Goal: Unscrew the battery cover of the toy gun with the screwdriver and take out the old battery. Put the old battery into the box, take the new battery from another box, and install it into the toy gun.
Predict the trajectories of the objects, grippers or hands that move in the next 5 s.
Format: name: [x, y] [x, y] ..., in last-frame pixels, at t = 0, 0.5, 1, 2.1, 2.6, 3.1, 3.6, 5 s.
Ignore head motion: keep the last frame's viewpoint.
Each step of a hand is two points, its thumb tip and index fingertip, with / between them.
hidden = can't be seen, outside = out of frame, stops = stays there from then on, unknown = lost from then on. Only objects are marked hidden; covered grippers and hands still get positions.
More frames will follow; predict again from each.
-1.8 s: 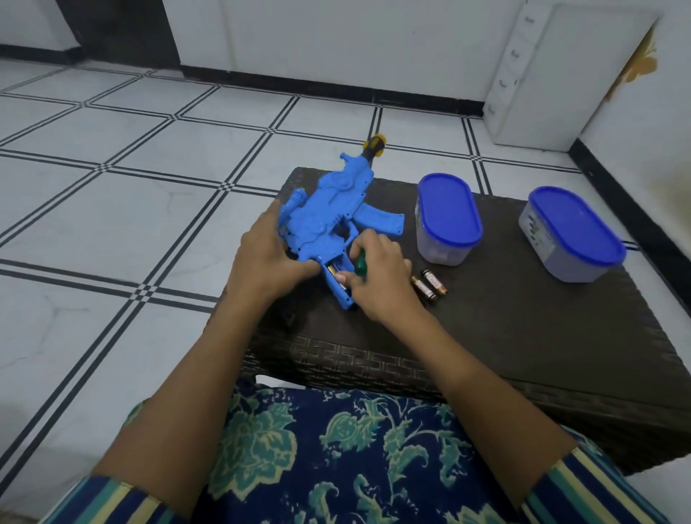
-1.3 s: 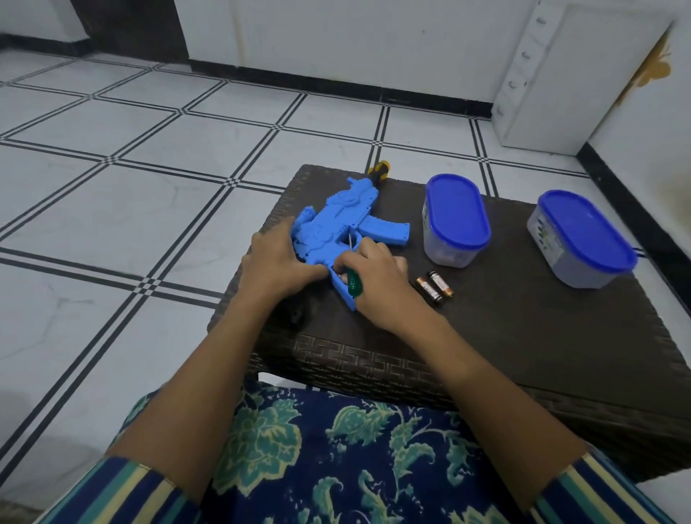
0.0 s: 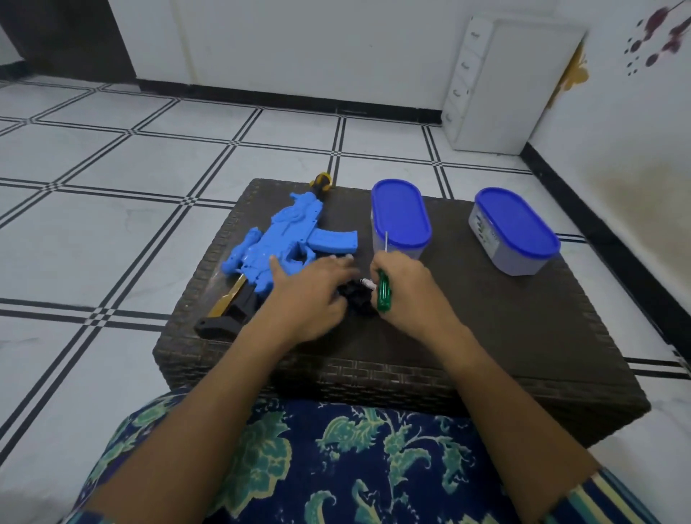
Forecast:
green screwdriver: [384, 283] [462, 275] [438, 311] stops
clear plastic box with label: [505, 252] [505, 252] [505, 252] [526, 266] [520, 272] [497, 240] [486, 240] [503, 250]
blue oval lid: [517, 221] [517, 221] [517, 221] [522, 209] [508, 211] [473, 166] [394, 204] [417, 196]
gold and black battery: [368, 284] [390, 288] [390, 288] [390, 288] [390, 288] [390, 288] [390, 288] [504, 217]
gold and black battery: [392, 284] [392, 284] [392, 284] [392, 284] [392, 284] [392, 284] [392, 284] [504, 222]
gold and black battery: [378, 291] [378, 291] [378, 291] [378, 291] [378, 291] [378, 291] [378, 291] [447, 214]
left hand: [338, 294]/[364, 264] [370, 295]/[389, 277] [414, 308]/[426, 292] [531, 266]/[533, 250] [531, 262]/[537, 256] [489, 146]/[463, 161] [364, 220]/[366, 224] [447, 218]/[448, 222]
right hand: [378, 296]/[379, 282] [452, 293]/[447, 271] [457, 309]/[430, 290] [505, 270]/[530, 258] [494, 276]/[528, 263] [484, 274]/[521, 240] [465, 280]/[517, 230] [491, 226]/[498, 232]

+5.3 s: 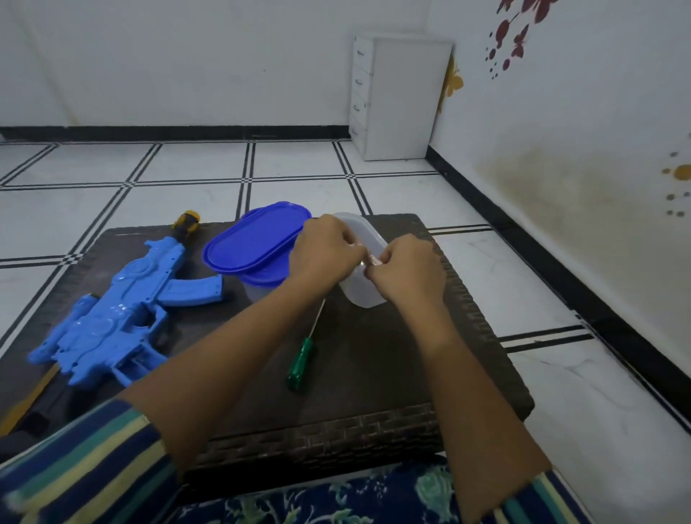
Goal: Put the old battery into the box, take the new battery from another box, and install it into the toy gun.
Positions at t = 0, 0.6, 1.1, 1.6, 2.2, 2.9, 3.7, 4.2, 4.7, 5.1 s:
clear plastic box with label: [363, 276] [363, 276] [363, 276] [361, 298] [357, 295] [356, 296] hidden hidden [353, 296] [353, 296]
blue oval lid: [257, 236] [273, 233] [348, 197] [354, 248] [359, 250] [355, 252] [339, 262] stops
blue oval lid: [270, 272] [270, 272] [270, 272] [270, 272] [270, 272] [270, 272] [246, 252] [248, 234] [296, 177] [353, 240]
clear plastic box: [259, 292] [259, 292] [259, 292] [259, 292] [259, 292] [259, 292] [259, 292] [254, 295] [253, 266] [253, 266]
gold and black battery: [374, 259] [343, 281] [343, 281] hidden hidden hidden hidden hidden hidden hidden
gold and black battery: [363, 254] [369, 284] [369, 284] hidden hidden hidden hidden hidden hidden hidden
left hand: [360, 244]/[356, 249] [286, 287]/[249, 259] [317, 214]/[320, 235] [338, 251]/[329, 288] [324, 226]/[313, 243] [320, 220]/[318, 215] [248, 219]/[249, 219] [236, 221]/[244, 233] [272, 176]/[280, 158] [323, 253]/[341, 242]
right hand: [363, 261]/[382, 263] [387, 266]/[382, 272] [377, 220]/[365, 250] [383, 251]/[390, 276] [372, 256]/[382, 255] [372, 218]/[376, 219] [271, 211]/[282, 215] [278, 177]/[276, 179] [329, 105]/[320, 116] [389, 240]/[388, 240]

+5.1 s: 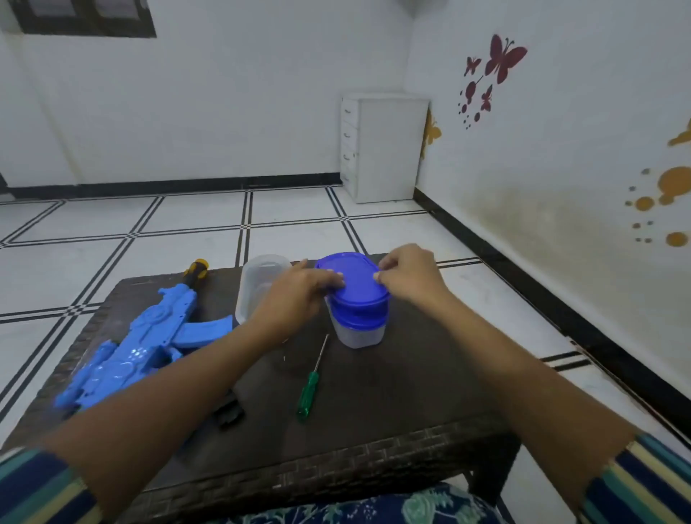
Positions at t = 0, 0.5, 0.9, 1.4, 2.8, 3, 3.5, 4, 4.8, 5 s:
blue toy gun: [142, 346] [142, 346] [142, 346] [142, 346] [142, 346] [133, 348] [133, 345] [131, 341] stops
white and blue battery: hidden hidden hidden hidden [147, 416] [164, 418] [153, 419] [151, 424] stops
white and blue battery: [269, 320] [269, 320] [269, 320] [269, 320] [269, 320] [269, 320] [269, 320] [233, 349] [147, 418] [142, 407]
left hand: [326, 291]/[341, 280] [262, 273]/[270, 265] [239, 304]/[253, 305] [222, 308]/[230, 291] [135, 387]/[150, 378] [137, 385]/[151, 376] [137, 379]/[151, 370] [134, 374]/[150, 367] [130, 370]/[150, 362] [127, 372]/[148, 364]
right hand: [384, 276]/[384, 277] [311, 277]/[301, 275] [262, 313]/[264, 310] [240, 308]/[253, 299] [149, 418]/[159, 419] [171, 412]/[158, 411] [144, 398]/[162, 390] [263, 312]/[264, 298] [153, 412]/[153, 402] [138, 408]/[135, 399]

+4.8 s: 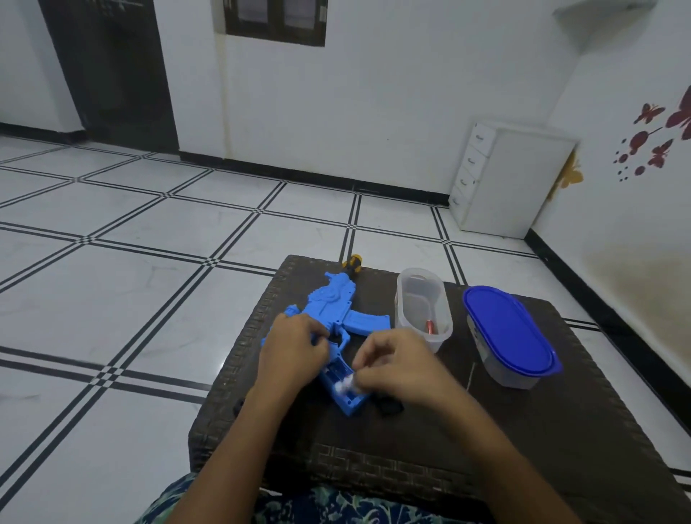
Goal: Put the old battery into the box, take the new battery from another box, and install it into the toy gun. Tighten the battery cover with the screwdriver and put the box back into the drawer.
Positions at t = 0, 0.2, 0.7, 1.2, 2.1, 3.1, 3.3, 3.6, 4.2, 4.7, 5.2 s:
red battery: [430, 326] [430, 326] [430, 326] [430, 326] hidden hidden hidden [358, 374] [346, 377] stops
left hand: [320, 338]/[330, 336] [318, 339]/[331, 337] [316, 335]/[328, 333] [317, 336]/[328, 335] [321, 332]/[329, 331] [325, 331]/[331, 329] [324, 331]/[331, 331] [321, 333]/[331, 332] [320, 332]/[329, 329] [324, 334]/[330, 331] [386, 330]/[389, 325]
right hand: [355, 383]/[357, 374] [339, 374]/[339, 366] [350, 364]/[348, 359] [321, 370]/[327, 371] [423, 299]/[418, 295] [424, 318]/[428, 318] [419, 296]/[426, 285] [363, 375]/[363, 366] [356, 385]/[357, 362] [366, 348]/[377, 363] [488, 350]/[508, 347]

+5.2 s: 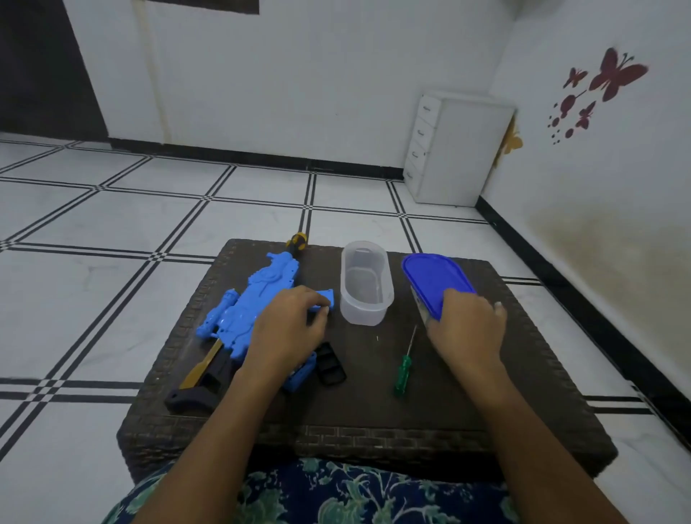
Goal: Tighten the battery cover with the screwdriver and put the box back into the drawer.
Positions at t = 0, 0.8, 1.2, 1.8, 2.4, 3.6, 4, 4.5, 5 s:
black battery cover: [329, 364] [329, 364] [329, 364] [329, 364] [329, 364] [329, 364] [329, 364] [323, 355] [339, 330]
blue oval lid: [437, 280] [366, 266] [370, 267] [372, 268] [372, 268] [377, 276] stops
clear plastic box: [366, 284] [366, 284] [370, 305] [373, 306] [374, 304] [377, 311] [366, 314] stops
left hand: [324, 305]/[328, 300] [346, 270]/[342, 277] [351, 263]/[353, 294] [350, 267]/[352, 297] [354, 274]/[344, 288] [351, 245]/[337, 244] [346, 223]/[338, 240] [282, 315]/[283, 324] [316, 340]/[322, 323]
right hand: [425, 313]/[444, 307] [384, 281]/[386, 298] [395, 280]/[395, 297] [395, 283]/[395, 288] [394, 280]/[400, 276] [392, 247]/[395, 244] [381, 234]/[380, 222] [325, 374]/[310, 340] [333, 338]/[337, 326]

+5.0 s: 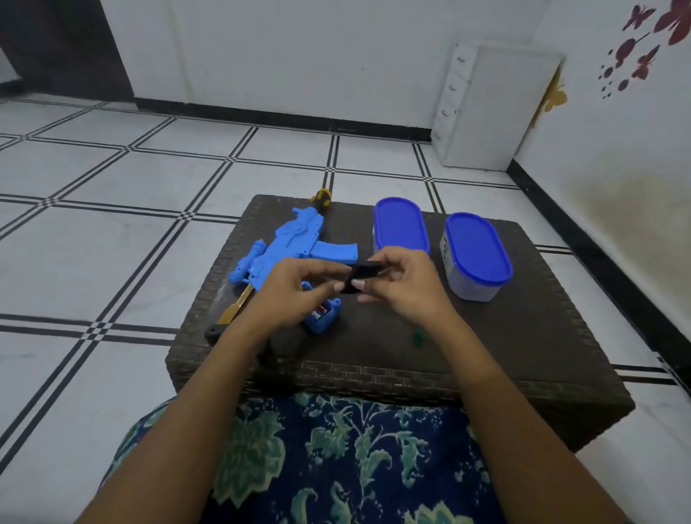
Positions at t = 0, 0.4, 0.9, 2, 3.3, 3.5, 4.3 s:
black battery cover: [364, 277] [321, 284] [319, 311] stops
left hand: [342, 284]/[347, 270] [315, 284]/[325, 273] [291, 297]/[303, 273] [330, 324]/[307, 272] [322, 285]/[311, 276] stops
right hand: [358, 284]/[362, 273] [329, 291]/[331, 280] [325, 322]/[323, 303] [329, 314]/[327, 288] [398, 283]/[410, 285] [398, 286]/[404, 292] [328, 300]/[327, 304]

